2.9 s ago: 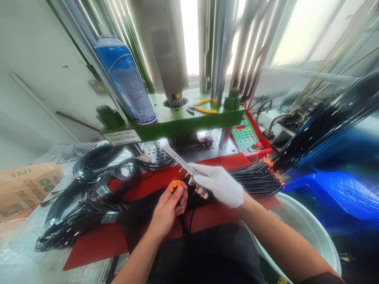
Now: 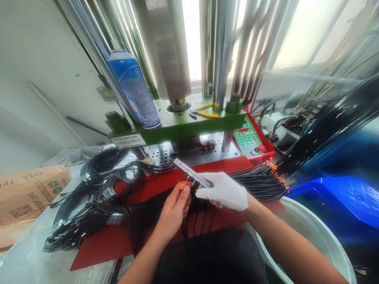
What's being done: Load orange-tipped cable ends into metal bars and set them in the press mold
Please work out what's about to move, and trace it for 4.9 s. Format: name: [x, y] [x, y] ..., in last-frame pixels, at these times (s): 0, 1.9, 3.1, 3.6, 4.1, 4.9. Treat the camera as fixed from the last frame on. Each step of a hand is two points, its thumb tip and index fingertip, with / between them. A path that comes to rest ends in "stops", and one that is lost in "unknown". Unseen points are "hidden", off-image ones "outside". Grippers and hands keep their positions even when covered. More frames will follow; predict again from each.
slotted metal bar: [192, 174] [198, 173] [194, 174] [197, 171] [199, 171] [224, 153]
bunch of orange-tipped black cables: [189, 197] [191, 196] [189, 196] [192, 192] [193, 193] [210, 175]
left hand: [188, 189]/[191, 192] [176, 184]/[183, 186] [184, 191]/[188, 182] [188, 185]/[188, 177] [191, 185]/[188, 198] [185, 185]/[187, 186]
right hand: [199, 195]/[191, 184] [206, 193]/[197, 181] [200, 196]/[188, 182] [201, 190]/[194, 170] [206, 190]/[199, 164] [225, 172]/[223, 148]

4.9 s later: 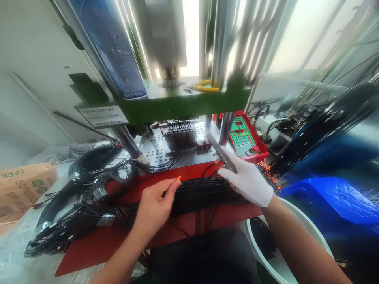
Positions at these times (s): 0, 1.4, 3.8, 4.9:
slotted metal bar: [221, 153] [200, 174] [208, 169] [208, 169]
slotted metal bar: [179, 123] [179, 123] [182, 130] [171, 175]
bunch of orange-tipped black cables: [207, 175] [194, 196] [205, 187] [205, 187]
bunch of black cables with molded ends: [180, 131] [180, 131] [183, 142] [177, 188]
left hand: [181, 185]/[183, 186] [191, 189]/[192, 199] [170, 187]/[166, 187] [157, 171]/[175, 167]
right hand: [222, 172]/[220, 148] [206, 197]/[198, 167] [201, 122]/[198, 127] [206, 237]/[214, 240]

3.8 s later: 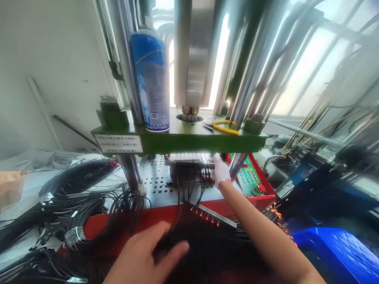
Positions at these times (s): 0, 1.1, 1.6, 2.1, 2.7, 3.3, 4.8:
slotted metal bar: [191, 160] [182, 226] [185, 224] [206, 222] [241, 216] [254, 222] hidden
bunch of black cables with molded ends: [191, 174] [189, 248] [193, 248] [206, 247] [227, 267] [239, 281] hidden
left hand: [182, 247]/[174, 243] [172, 224]/[189, 213] [172, 214]/[193, 209] [190, 210]/[208, 209] [229, 252]/[230, 251] [240, 279]/outside unknown
right hand: [214, 157]/[210, 161] outside unknown

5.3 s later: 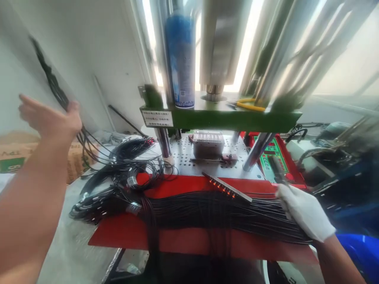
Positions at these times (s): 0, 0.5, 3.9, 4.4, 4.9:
slotted metal bar: [228, 187] [228, 187] [206, 136] [211, 135] [211, 135]
slotted metal bar: [280, 175] [228, 171] [240, 180] hidden hidden
bunch of orange-tipped black cables: [219, 200] [219, 200] [209, 146] [212, 148] [216, 148]
right hand: [277, 186]/[280, 199] [230, 178]/[238, 177] [225, 139]/[228, 137] [233, 166]/[233, 162] [232, 166]/[231, 165]

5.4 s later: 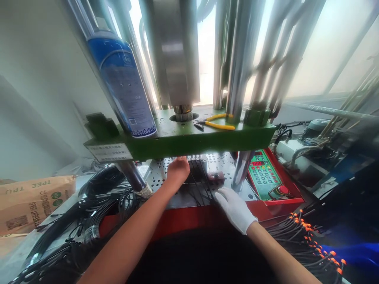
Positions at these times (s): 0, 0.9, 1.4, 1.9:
left hand: [186, 164]/[185, 161] [192, 169]/[193, 166] [198, 166]/[197, 163] [197, 163]/[196, 165]

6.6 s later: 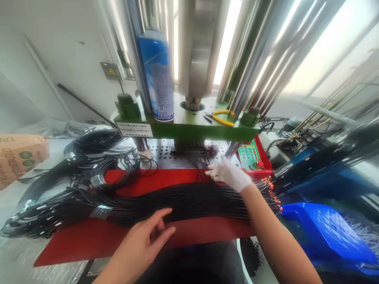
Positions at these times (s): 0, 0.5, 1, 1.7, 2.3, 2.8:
slotted metal bar: hidden hidden [206, 168] [199, 176] [199, 173] [217, 178]
left hand: [170, 233]/[170, 217] [167, 205]/[170, 193] [121, 158]/[125, 161] [138, 164]/[137, 160] [161, 196]/[156, 196] [159, 182]/[158, 186]

